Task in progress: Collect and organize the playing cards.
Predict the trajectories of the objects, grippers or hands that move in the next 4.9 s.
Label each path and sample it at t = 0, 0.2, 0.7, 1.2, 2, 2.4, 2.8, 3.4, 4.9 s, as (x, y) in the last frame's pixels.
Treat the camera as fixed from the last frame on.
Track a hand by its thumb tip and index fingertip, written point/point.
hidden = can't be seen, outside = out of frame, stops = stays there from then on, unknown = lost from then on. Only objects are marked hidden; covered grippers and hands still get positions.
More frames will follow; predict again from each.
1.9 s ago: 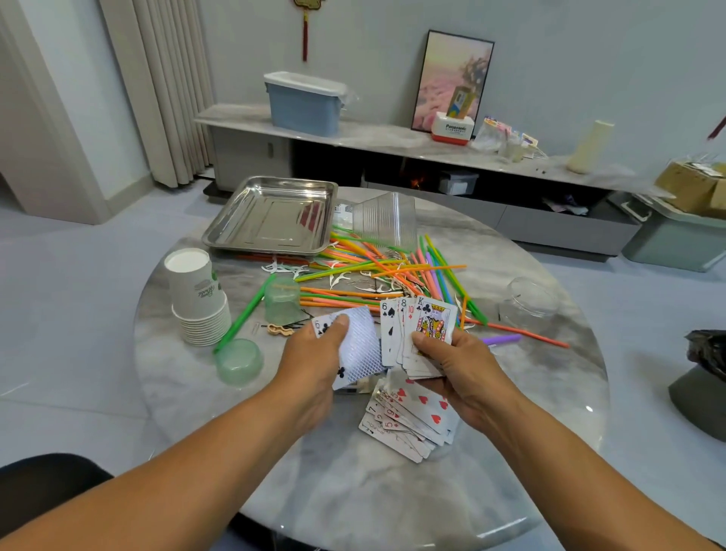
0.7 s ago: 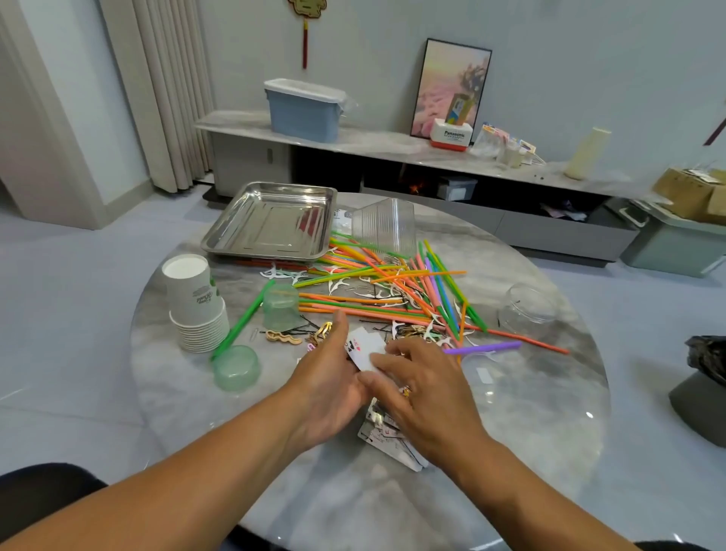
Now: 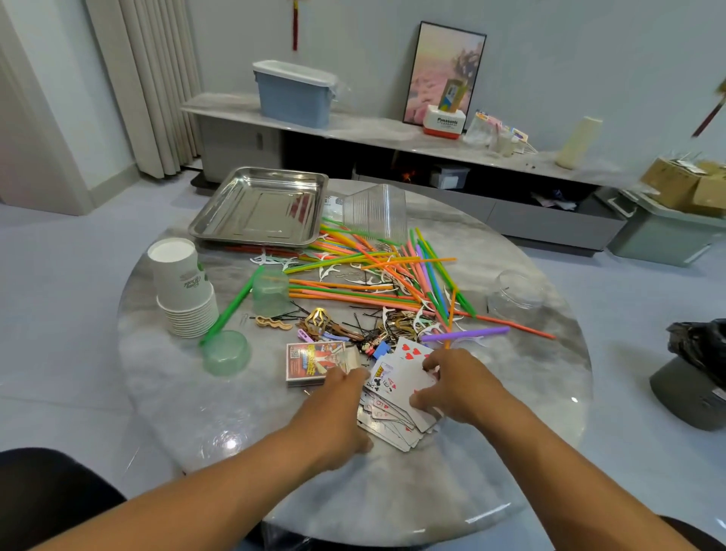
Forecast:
deck of playing cards: (399, 389) (397, 389) (393, 390) (392, 403) (387, 398) (383, 400) (382, 398) (406, 350) (391, 388)
left hand: (375, 444)/(369, 365) (383, 438)/(369, 365) (387, 431)/(369, 362) (389, 431)/(368, 363) (389, 433)/(362, 373) (381, 431)/(363, 374) (383, 429)/(359, 385) (369, 341)/(368, 329) (389, 405)/(390, 345)
right hand: (407, 398)/(423, 362) (396, 405)/(423, 345) (386, 405)/(412, 360) (384, 419)/(410, 372) (378, 430)/(399, 365) (381, 426)/(398, 385) (371, 432)/(387, 378) (392, 360)/(394, 328) (397, 413)/(396, 358)

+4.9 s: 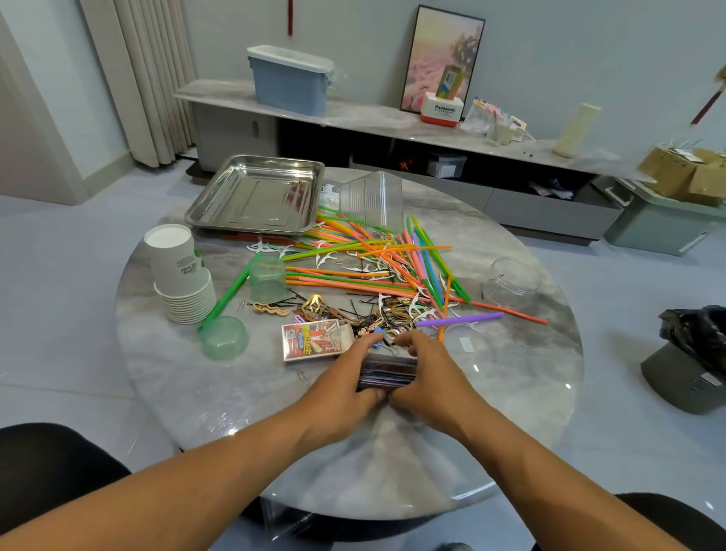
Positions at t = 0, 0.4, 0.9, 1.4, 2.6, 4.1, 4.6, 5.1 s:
deck of playing cards: (387, 370) (391, 362) (384, 362) (388, 362) (443, 308) (401, 343) (387, 378) (374, 372)
red playing card box: (313, 340) (313, 340) (313, 340) (313, 340) (362, 321) (358, 342) (350, 372) (350, 363)
left hand: (385, 386)/(386, 329) (378, 378)/(386, 328) (375, 371)/(376, 321) (369, 373)/(376, 350) (360, 343)/(376, 301) (348, 357)/(378, 310) (366, 386)/(374, 316) (371, 373)/(364, 351)
right hand: (393, 394)/(392, 341) (390, 385)/(397, 329) (386, 362)/(396, 328) (388, 369)/(410, 312) (425, 303)/(441, 291) (387, 355)/(402, 330) (376, 396)/(391, 380) (367, 383)/(378, 366)

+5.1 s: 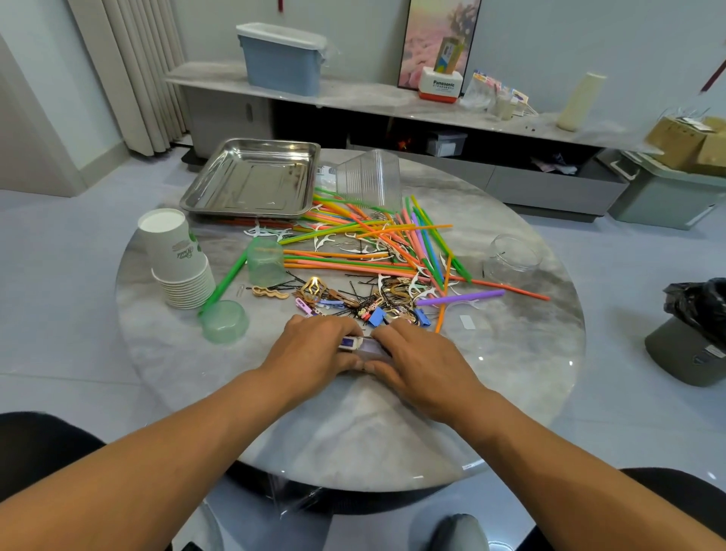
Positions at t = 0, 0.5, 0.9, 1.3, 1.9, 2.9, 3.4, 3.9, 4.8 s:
red playing card box: (348, 343) (346, 347) (348, 346) (348, 343) (349, 341) (349, 339) (355, 341) (370, 344) (375, 337)
left hand: (370, 352)/(363, 331) (366, 360)/(354, 341) (371, 358)/(360, 340) (373, 359)/(359, 336) (361, 369)/(362, 324) (367, 351)/(358, 337) (371, 355)/(368, 335) (375, 352)/(374, 339) (383, 321)/(385, 307)
right hand: (366, 362)/(378, 345) (372, 365)/(384, 356) (372, 362)/(386, 356) (371, 359)/(387, 358) (376, 353)/(387, 356) (377, 359)/(380, 341) (366, 360)/(383, 347) (367, 366)/(386, 309) (381, 308)/(385, 308)

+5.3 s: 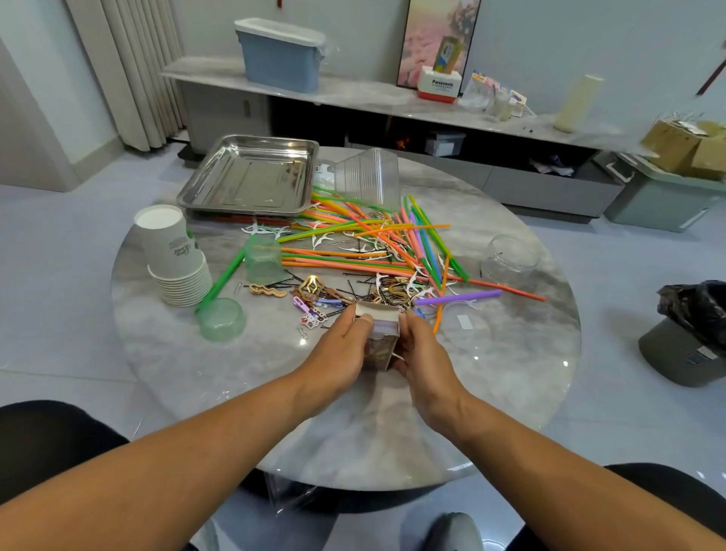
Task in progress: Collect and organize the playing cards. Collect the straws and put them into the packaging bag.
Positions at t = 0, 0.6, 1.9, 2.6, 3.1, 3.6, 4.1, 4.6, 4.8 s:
red playing card box: (379, 340) (373, 341) (372, 344) (371, 349) (355, 312) (275, 351) (251, 335) stops
left hand: (366, 316)/(381, 309) (356, 320)/(388, 300) (382, 343)/(372, 294) (370, 339)/(378, 297) (345, 296)/(358, 270) (270, 322)/(280, 310) (285, 347)/(310, 315) (340, 335)/(318, 297) (348, 316)/(321, 283)
right hand: (401, 315)/(367, 316) (390, 319)/(367, 307) (384, 313)/(383, 313) (379, 331)/(375, 321) (407, 309)/(405, 282) (354, 359)/(360, 315) (352, 350)/(356, 309) (349, 319)/(355, 285) (361, 307)/(364, 279)

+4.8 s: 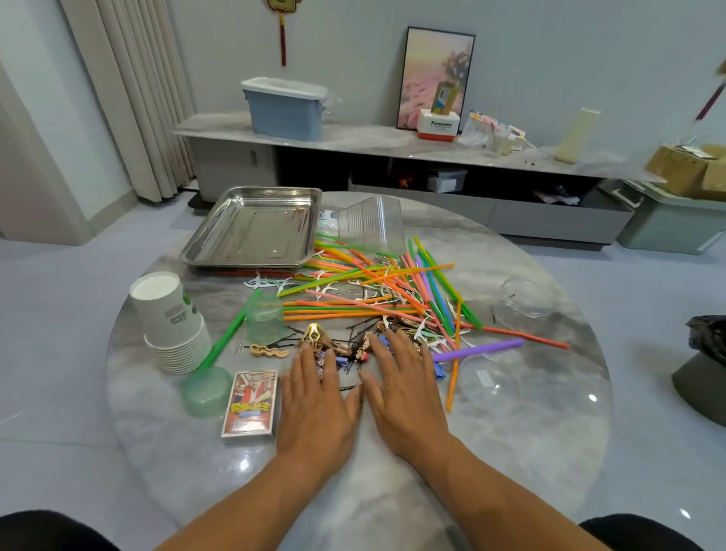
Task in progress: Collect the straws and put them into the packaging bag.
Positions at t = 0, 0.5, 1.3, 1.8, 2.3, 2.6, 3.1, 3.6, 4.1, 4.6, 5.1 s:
bunch of colorful straws: (346, 309) (346, 309) (352, 309) (352, 310) (352, 312) (360, 294) (359, 259) (343, 208) (337, 222) (368, 284) (412, 276)
pile of small clips and hairpins: (355, 347) (374, 345) (380, 349) stops
left hand: (356, 378)/(325, 341) (373, 369)/(362, 325) (322, 318)/(358, 286) (333, 313)/(363, 291) (335, 315)/(358, 300) (340, 305)/(363, 288) (361, 264)/(367, 266) (349, 220)/(359, 211) (345, 219)/(351, 210) (378, 270)/(383, 279) (406, 252)/(416, 262)
right hand: (368, 368)/(371, 335) (470, 351)/(459, 345) (489, 324)/(483, 321) (483, 308)/(482, 304) (466, 287)/(466, 294) (437, 267)/(448, 302) (410, 270)/(443, 296) (406, 300)/(417, 303) (423, 291)/(431, 297) (430, 283)/(434, 290) (408, 301)/(413, 304)

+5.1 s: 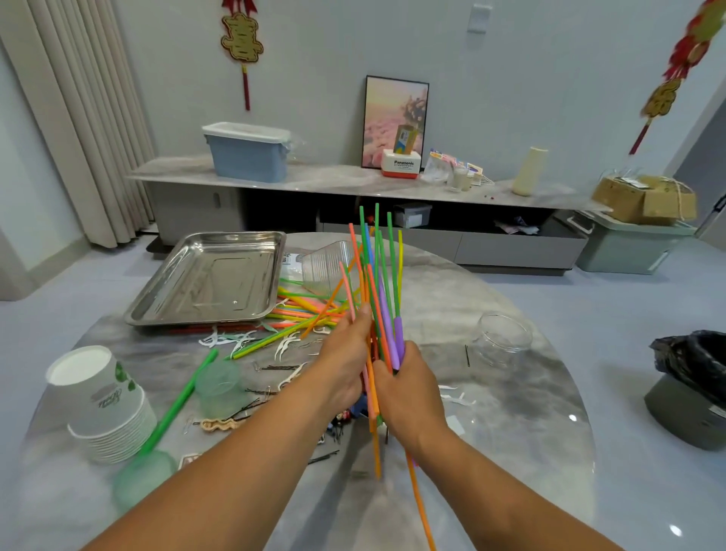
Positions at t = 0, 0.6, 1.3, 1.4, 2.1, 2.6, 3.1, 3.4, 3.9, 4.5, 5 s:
bunch of colorful straws: (378, 329) (367, 296) (396, 320) (396, 315) (362, 261) (311, 248) (325, 256) (345, 266) (356, 271) (320, 258) (288, 332)
left hand: (370, 303)/(382, 312) (396, 317)/(381, 305) (434, 343)/(411, 303) (433, 335)/(412, 309) (407, 287)/(382, 272) (367, 253)/(349, 247) (382, 265)/(363, 255) (398, 285)/(381, 267) (407, 303)/(393, 279) (360, 273)/(340, 283) (321, 334)/(312, 347)
right hand: (376, 357)/(381, 359) (357, 372)/(370, 339) (369, 404)/(365, 365) (370, 399)/(368, 358) (346, 394)/(362, 359) (419, 360)/(397, 361) (419, 367)/(390, 358) (398, 346)/(373, 342) (398, 341)/(368, 337) (388, 346)/(386, 383) (319, 416)/(310, 404)

